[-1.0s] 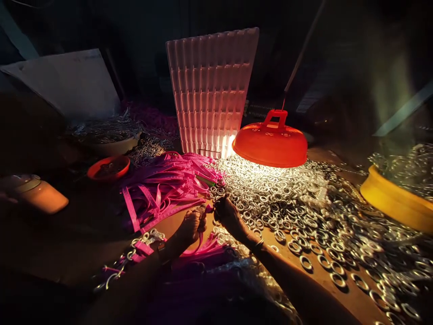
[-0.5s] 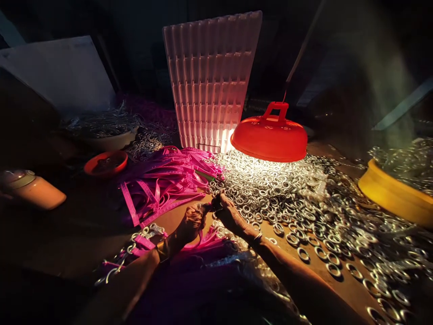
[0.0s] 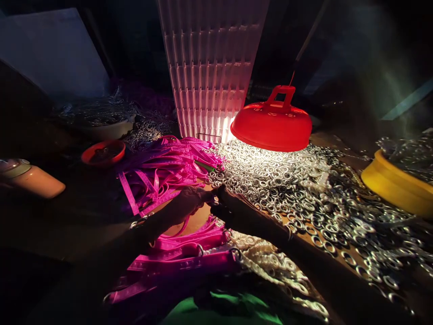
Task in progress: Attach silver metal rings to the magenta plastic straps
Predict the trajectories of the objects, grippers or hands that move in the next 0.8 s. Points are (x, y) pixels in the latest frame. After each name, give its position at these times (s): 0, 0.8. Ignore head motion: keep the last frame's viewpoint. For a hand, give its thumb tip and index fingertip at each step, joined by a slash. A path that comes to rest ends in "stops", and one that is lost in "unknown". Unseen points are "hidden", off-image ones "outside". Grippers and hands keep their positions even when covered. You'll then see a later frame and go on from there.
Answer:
left hand: (216, 194)/(209, 203) (228, 278)/(219, 293)
right hand: (212, 206)/(209, 198) (221, 288)/(216, 277)

